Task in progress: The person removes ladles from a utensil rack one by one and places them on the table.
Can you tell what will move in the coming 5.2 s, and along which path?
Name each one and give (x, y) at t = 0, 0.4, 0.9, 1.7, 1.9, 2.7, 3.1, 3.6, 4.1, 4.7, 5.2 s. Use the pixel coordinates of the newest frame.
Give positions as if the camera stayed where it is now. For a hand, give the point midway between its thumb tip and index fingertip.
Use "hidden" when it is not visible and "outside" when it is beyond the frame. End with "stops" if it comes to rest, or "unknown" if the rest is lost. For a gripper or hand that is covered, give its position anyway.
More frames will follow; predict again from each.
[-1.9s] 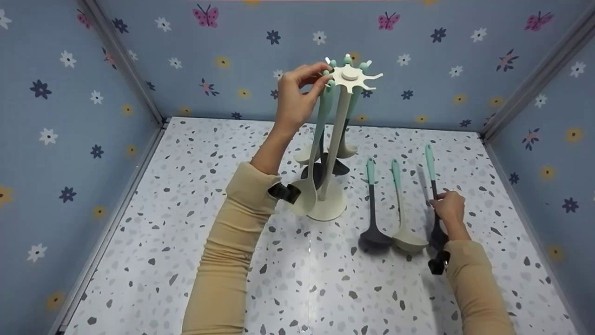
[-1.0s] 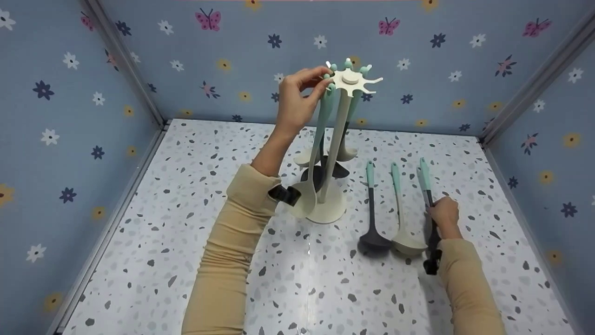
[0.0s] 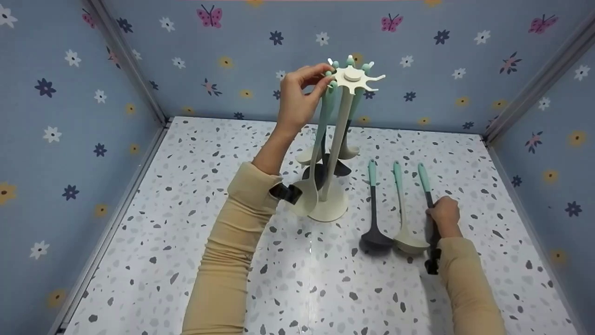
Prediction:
right hand: (425, 207) (425, 207) (427, 199) (410, 160) (407, 148) (395, 101) (383, 82) (373, 74) (373, 74) (372, 79) (369, 82)

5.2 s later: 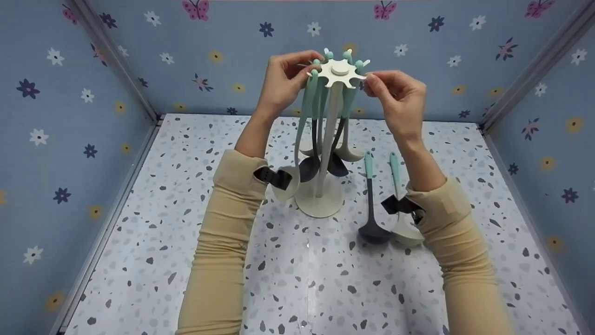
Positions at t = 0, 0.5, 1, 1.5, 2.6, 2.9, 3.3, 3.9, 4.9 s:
black ladle with mint handle: (340, 128) (340, 128) (340, 128) (340, 128) (340, 128) (340, 129) (340, 128) (344, 130) (360, 136)
left hand: (314, 60) (313, 58) (298, 51) (306, 67) stops
right hand: (360, 74) (359, 77) (360, 78) (357, 98) (333, 132) (331, 133) (330, 134) (332, 138) (349, 148)

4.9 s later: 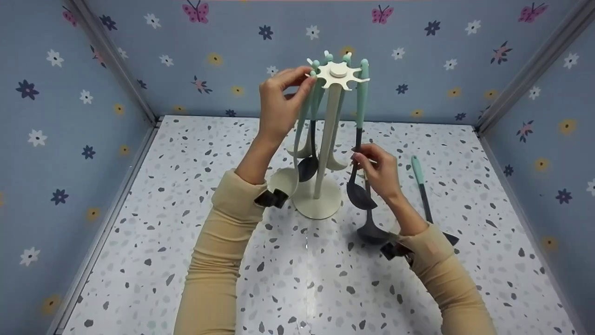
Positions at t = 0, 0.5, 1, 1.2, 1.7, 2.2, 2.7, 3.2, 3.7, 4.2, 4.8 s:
black ladle with mint handle: (359, 137) (376, 137) (414, 140) (427, 145) (452, 158) (465, 170) (469, 182) (467, 189) (459, 193) (455, 198) (452, 199)
right hand: (348, 149) (365, 147) (402, 147) (414, 150) (442, 157) (456, 170) (461, 180) (459, 187) (451, 193) (449, 199) (449, 200)

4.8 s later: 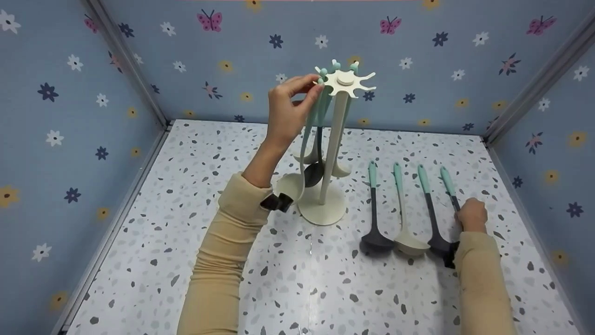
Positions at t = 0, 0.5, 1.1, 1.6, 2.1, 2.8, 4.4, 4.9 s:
right hand: (455, 210) (455, 210) (451, 192) (430, 163) (415, 142) (385, 109) (350, 83) (350, 84)

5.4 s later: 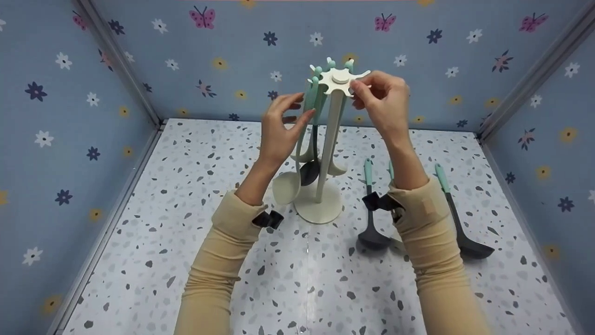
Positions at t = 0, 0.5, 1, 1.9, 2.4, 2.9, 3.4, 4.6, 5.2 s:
cream ladle with mint handle: (298, 148) (298, 148) (299, 148) (299, 148) (295, 145) (279, 157) (274, 174) (278, 197) (280, 197)
left hand: (303, 99) (299, 135) (295, 153) (293, 157) (290, 155) (277, 166) (270, 180) (270, 198) (270, 196)

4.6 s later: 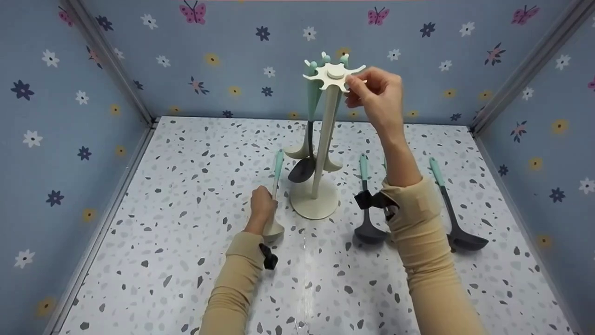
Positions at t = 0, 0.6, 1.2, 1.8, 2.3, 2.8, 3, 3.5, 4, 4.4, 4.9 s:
black ladle with mint handle: (311, 129) (311, 129) (311, 129) (311, 129) (311, 129) (310, 129) (310, 128) (310, 129) (306, 126) (298, 123) (281, 127)
left hand: (266, 195) (266, 193) (266, 183) (279, 161) (298, 151) (307, 144) (307, 143) (305, 143) (303, 141) (297, 140) (280, 145)

